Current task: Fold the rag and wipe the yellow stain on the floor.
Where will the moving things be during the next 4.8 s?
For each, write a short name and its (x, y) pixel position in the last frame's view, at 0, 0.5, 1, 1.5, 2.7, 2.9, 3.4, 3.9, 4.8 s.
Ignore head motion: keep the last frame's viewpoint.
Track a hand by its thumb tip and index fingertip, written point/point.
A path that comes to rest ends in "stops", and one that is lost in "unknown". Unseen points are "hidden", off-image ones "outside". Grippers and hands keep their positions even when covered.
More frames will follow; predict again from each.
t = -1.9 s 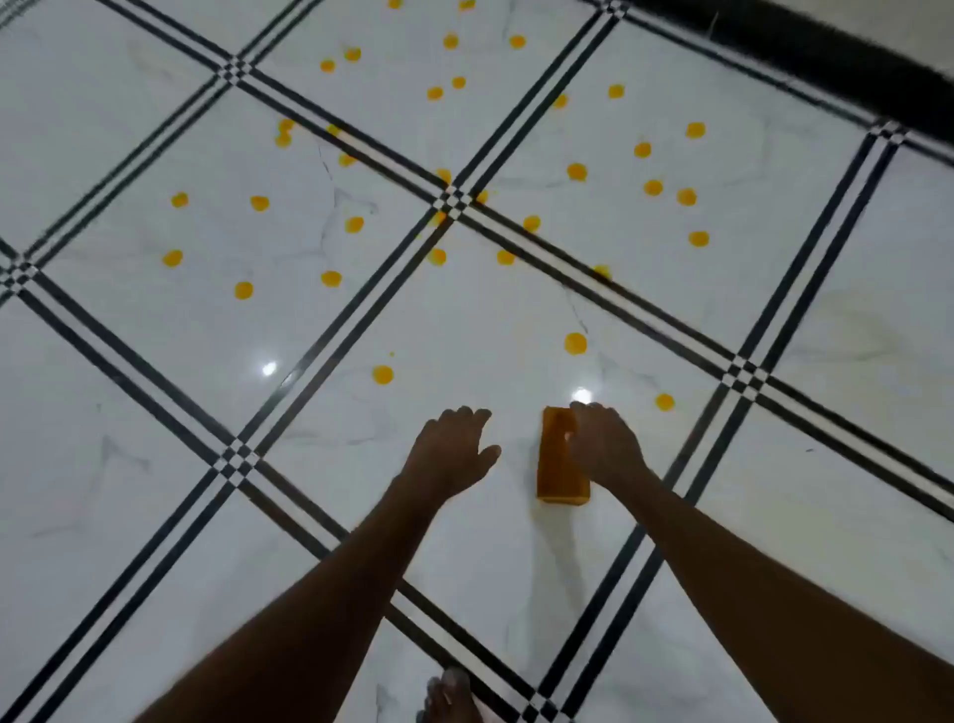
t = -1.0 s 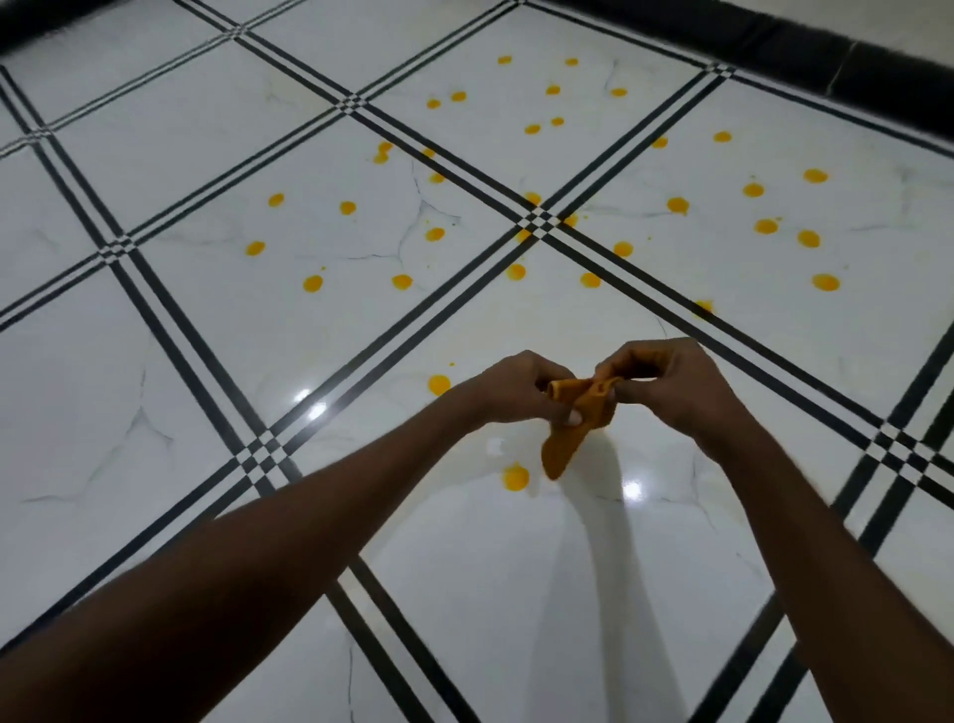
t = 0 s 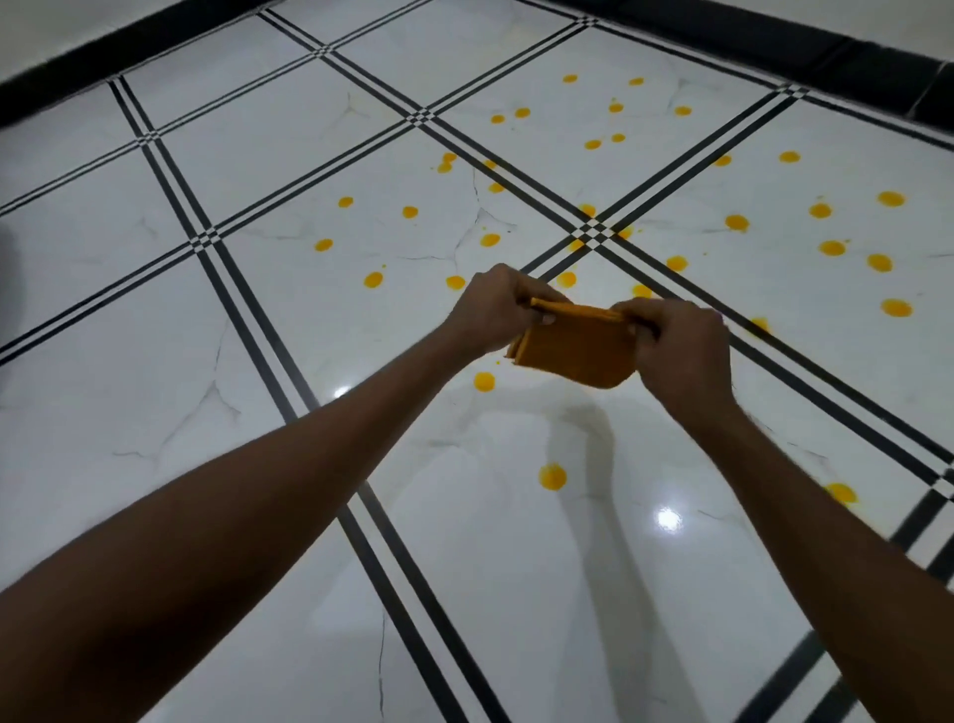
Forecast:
orange rag: (575, 343) (567, 465) (602, 412) (579, 398) (565, 337) (608, 328) (590, 319) (577, 328) (619, 335)
left hand: (543, 315)/(561, 299) (475, 435)/(497, 423) (437, 459)/(417, 392) (426, 463)/(394, 383) (437, 428)/(416, 342) (474, 407)/(451, 328) (523, 409)/(484, 322) (534, 398)/(498, 312) (536, 405)/(509, 315)
right hand: (643, 324)/(621, 309) (529, 483)/(538, 436) (559, 420)/(580, 379) (538, 397)/(567, 358) (542, 355)/(530, 321) (574, 336)/(583, 302) (560, 325)/(569, 291) (545, 344)/(543, 307) (585, 347)/(586, 312)

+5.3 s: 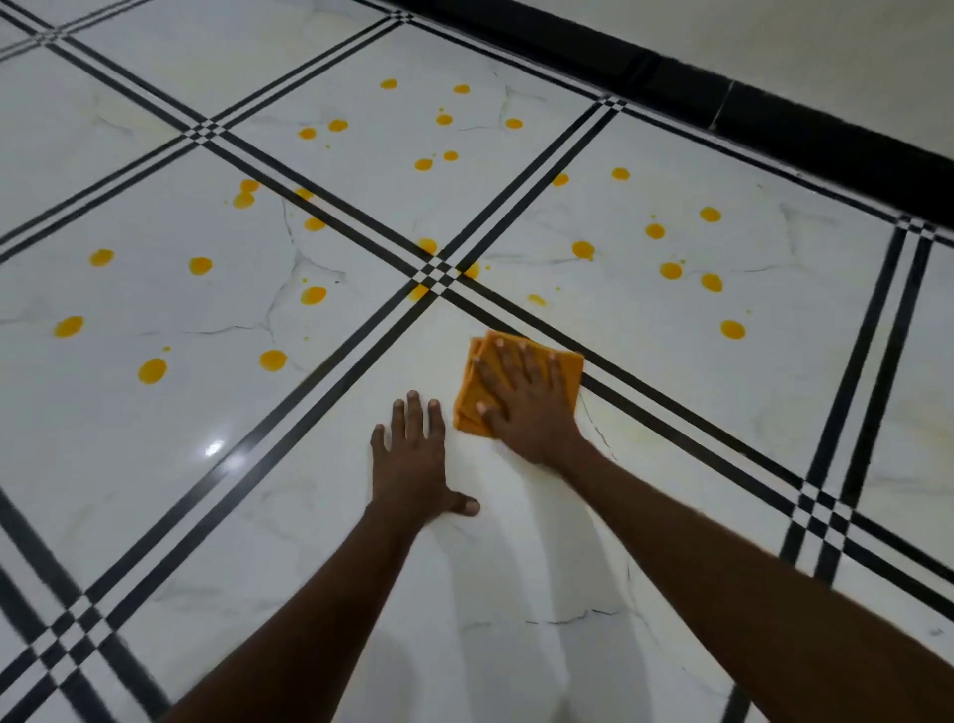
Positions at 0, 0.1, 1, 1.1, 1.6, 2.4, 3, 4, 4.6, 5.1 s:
orange rag: (519, 389) (577, 370) (640, 454) (696, 493) (636, 492) (649, 385) (576, 415) (484, 353) (491, 359) (506, 355)
left hand: (477, 501)/(430, 396) (479, 502)/(431, 397) (480, 502)/(433, 395) (479, 502)/(433, 395) (480, 501)/(433, 394) (448, 502)/(425, 385) (435, 487)/(422, 386) (431, 442)/(377, 346) (431, 445)/(380, 349) (427, 444)/(382, 352)
right hand: (484, 402)/(489, 358) (539, 375)/(555, 337) (599, 453)/(627, 411) (649, 477)/(692, 443) (586, 486)/(618, 439) (599, 382)/(626, 353) (533, 429)/(553, 389) (445, 370)/(455, 328) (490, 333)/(500, 336) (550, 321)/(546, 344)

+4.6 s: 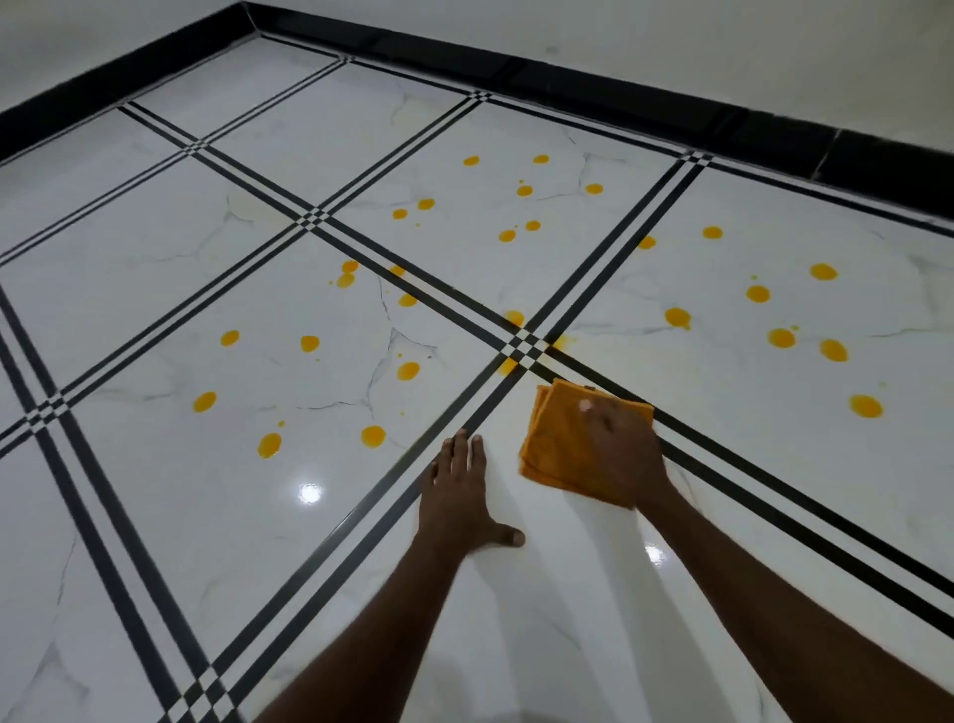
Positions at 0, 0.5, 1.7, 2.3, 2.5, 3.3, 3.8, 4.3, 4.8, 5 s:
orange rag: (586, 443) (601, 436) (615, 396) (595, 331) (529, 343) (651, 319) (777, 361) (814, 325) (894, 335) (921, 421)
left hand: (525, 532)/(472, 429) (521, 530)/(474, 431) (516, 485)/(465, 379) (528, 482)/(473, 376) (521, 480)/(469, 374) (653, 424)/(602, 328) (638, 424)/(604, 329) (706, 393)/(688, 308) (712, 394)/(702, 309) (715, 394)/(705, 308)
right hand: (585, 416)/(594, 417) (648, 403)/(643, 424) (588, 401)/(604, 370) (557, 340)/(573, 308) (504, 354)/(503, 323) (621, 322)/(631, 294) (738, 358)/(762, 334) (776, 327)/(791, 313) (852, 328)/(880, 318) (875, 395)/(930, 386)

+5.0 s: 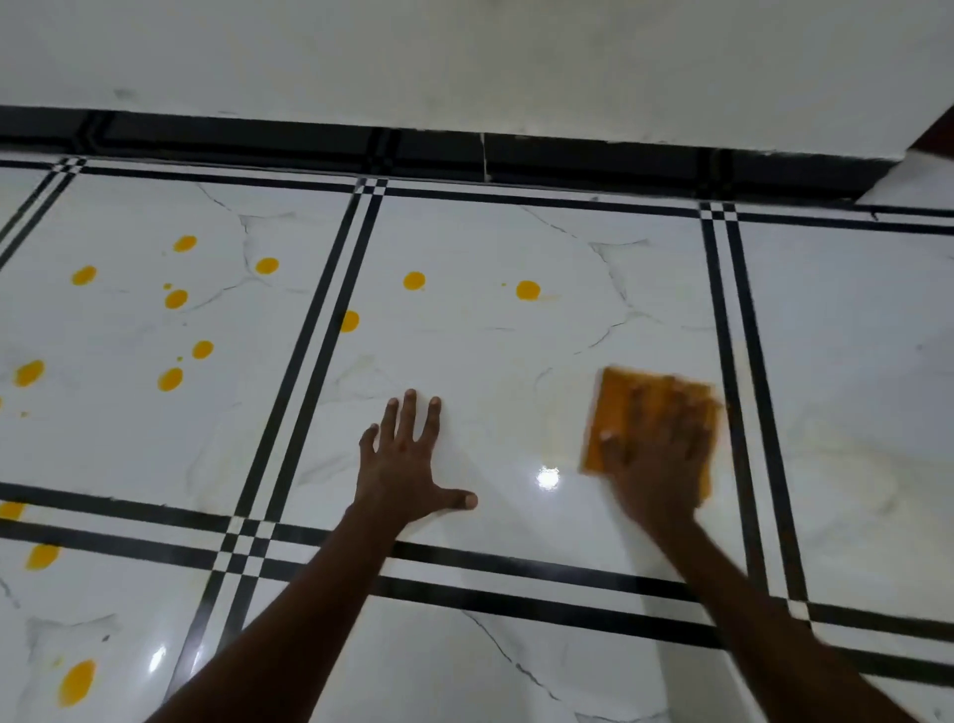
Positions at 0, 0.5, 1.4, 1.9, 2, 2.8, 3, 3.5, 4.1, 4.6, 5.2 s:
orange rag: (651, 432) (590, 478) (529, 287) (453, 286) (389, 297) (455, 381) (492, 301) (512, 308) (458, 338) (462, 354) (347, 355)
left hand: (477, 494)/(431, 393) (473, 496)/(434, 391) (370, 455)/(312, 367) (363, 449)/(274, 381) (361, 450)/(278, 387) (354, 464)/(287, 395) (356, 464)/(293, 399) (350, 497)/(291, 399) (344, 508)/(299, 405) (336, 558)/(291, 442) (194, 512)/(181, 443)
right hand: (609, 425)/(646, 387) (549, 478)/(585, 425) (488, 296)/(516, 267) (413, 297)/(436, 262) (347, 309)/(370, 279) (420, 403)/(428, 353) (445, 319)/(470, 287) (465, 324)/(491, 294) (415, 357)/(443, 323) (413, 381)/(442, 336) (317, 357)/(339, 372)

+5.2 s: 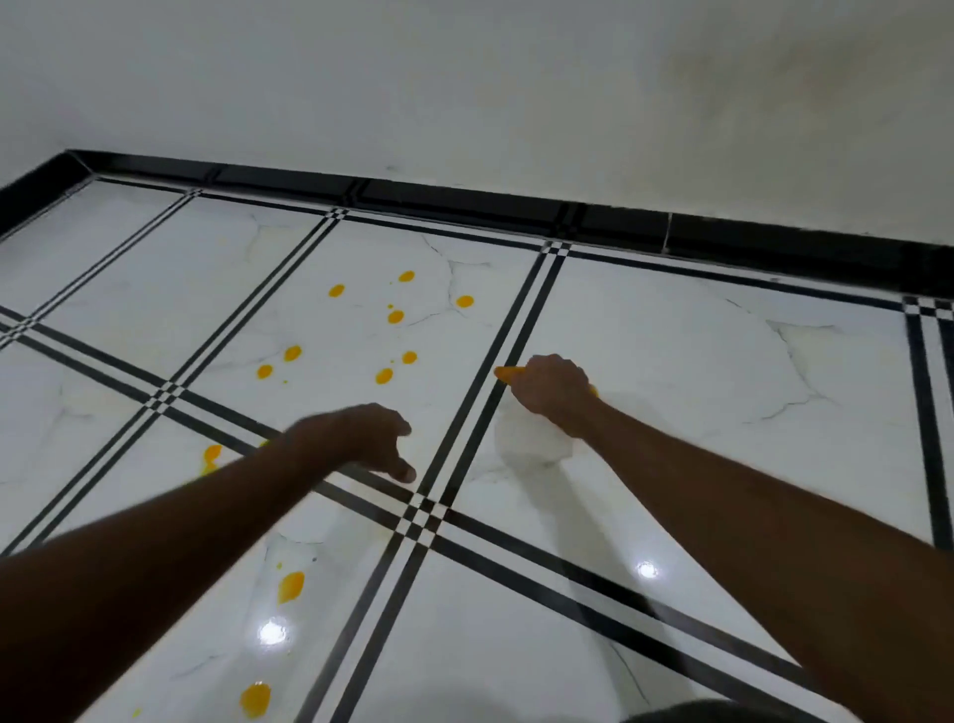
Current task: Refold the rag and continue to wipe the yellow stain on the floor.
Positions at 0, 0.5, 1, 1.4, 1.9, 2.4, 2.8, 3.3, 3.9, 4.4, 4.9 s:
orange rag: (540, 382) (418, 315) (466, 325) (446, 266) (483, 326) (473, 277) (478, 287) (410, 355) (211, 436) (254, 591) (304, 582)
left hand: (416, 474)/(407, 422) (425, 310)/(412, 320) (471, 322)/(463, 330) (367, 169)/(384, 179) (402, 231)/(388, 279) (430, 205)/(432, 210) (410, 235)/(411, 212) (346, 326)/(344, 317) (149, 458)/(145, 443) outside/(106, 709) outside
right hand: (517, 378)/(529, 394) (412, 247)/(402, 287) (486, 284)/(480, 291) (485, 216)/(491, 251) (452, 213)/(473, 223) (495, 179)/(515, 185) (503, 204)/(560, 191) (431, 280)/(436, 277) (259, 394)/(250, 393) (240, 626)/(229, 607) (264, 606)/(279, 543)

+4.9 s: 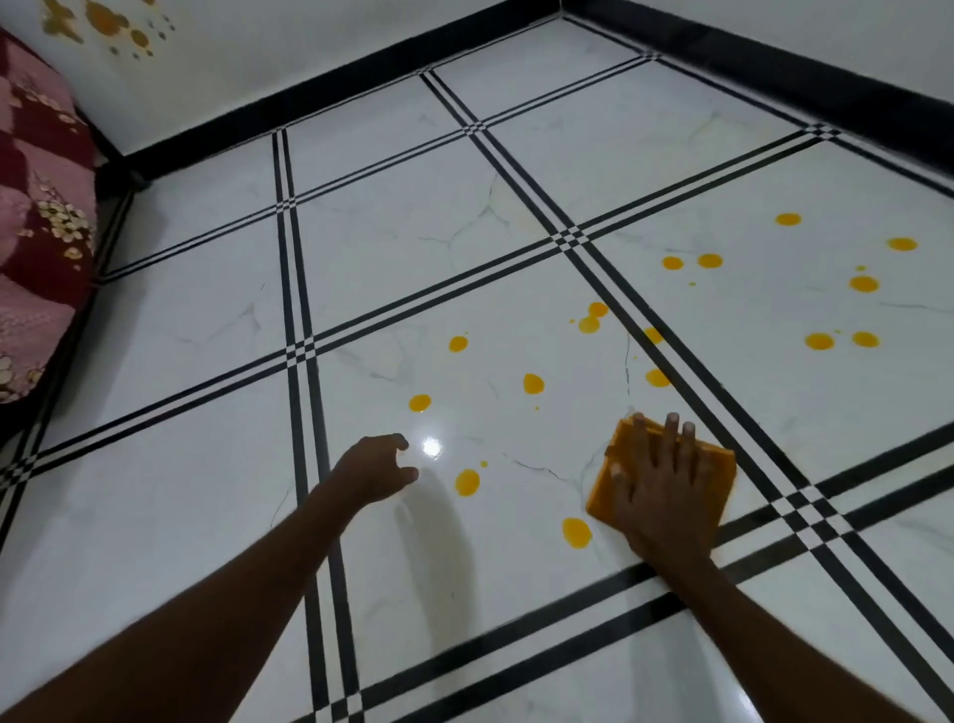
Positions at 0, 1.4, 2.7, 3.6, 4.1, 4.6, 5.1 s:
orange rag: (662, 480) (509, 445) (504, 474) (443, 496) (429, 420) (455, 357) (507, 332)
left hand: (417, 471)/(402, 445) (406, 477)/(381, 424) (413, 481)/(382, 427) (356, 442)/(360, 423) (376, 413)/(368, 385) (402, 428)/(372, 389) (403, 430)/(374, 388)
right hand: (621, 472)/(650, 430) (481, 462)/(495, 410) (463, 477)/(499, 423) (402, 517)/(423, 453) (388, 433)/(404, 387) (425, 372)/(433, 333) (473, 336)/(489, 304)

